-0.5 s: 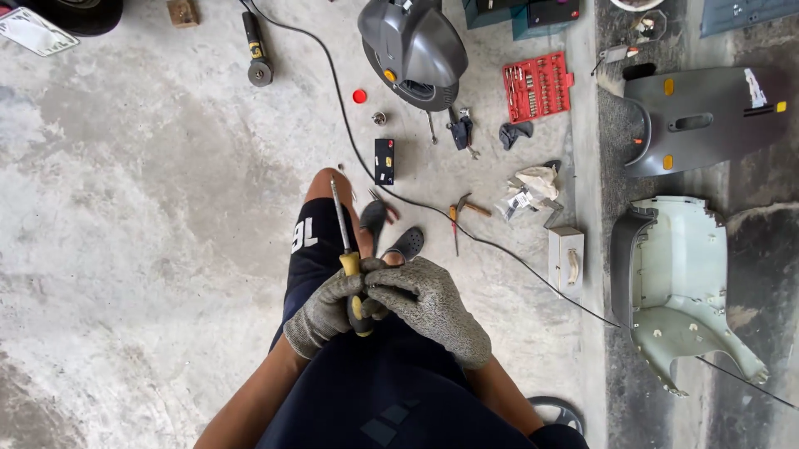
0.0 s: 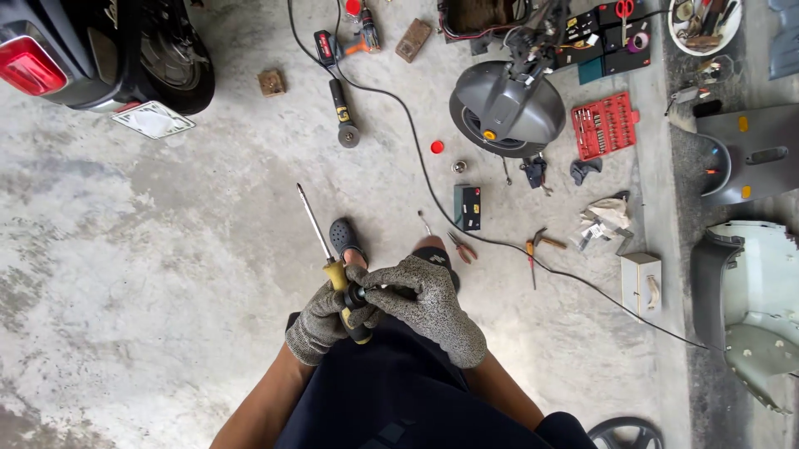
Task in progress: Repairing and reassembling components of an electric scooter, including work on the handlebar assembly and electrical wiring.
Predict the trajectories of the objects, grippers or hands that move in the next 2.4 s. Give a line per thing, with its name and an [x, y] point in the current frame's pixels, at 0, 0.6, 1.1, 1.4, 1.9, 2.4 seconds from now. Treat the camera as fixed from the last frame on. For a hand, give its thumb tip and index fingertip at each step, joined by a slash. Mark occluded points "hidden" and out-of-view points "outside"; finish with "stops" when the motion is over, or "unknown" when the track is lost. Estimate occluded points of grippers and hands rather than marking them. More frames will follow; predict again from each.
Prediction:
yellow and black screwdriver: [333, 268] outside outside outside outside outside
small black knob with bolt: [356, 296] [122, 11] outside outside outside hidden
left hand: [340, 295]/[369, 284] outside outside outside outside outside
right hand: [375, 292]/[373, 274] outside outside outside outside outside/[336, 1]

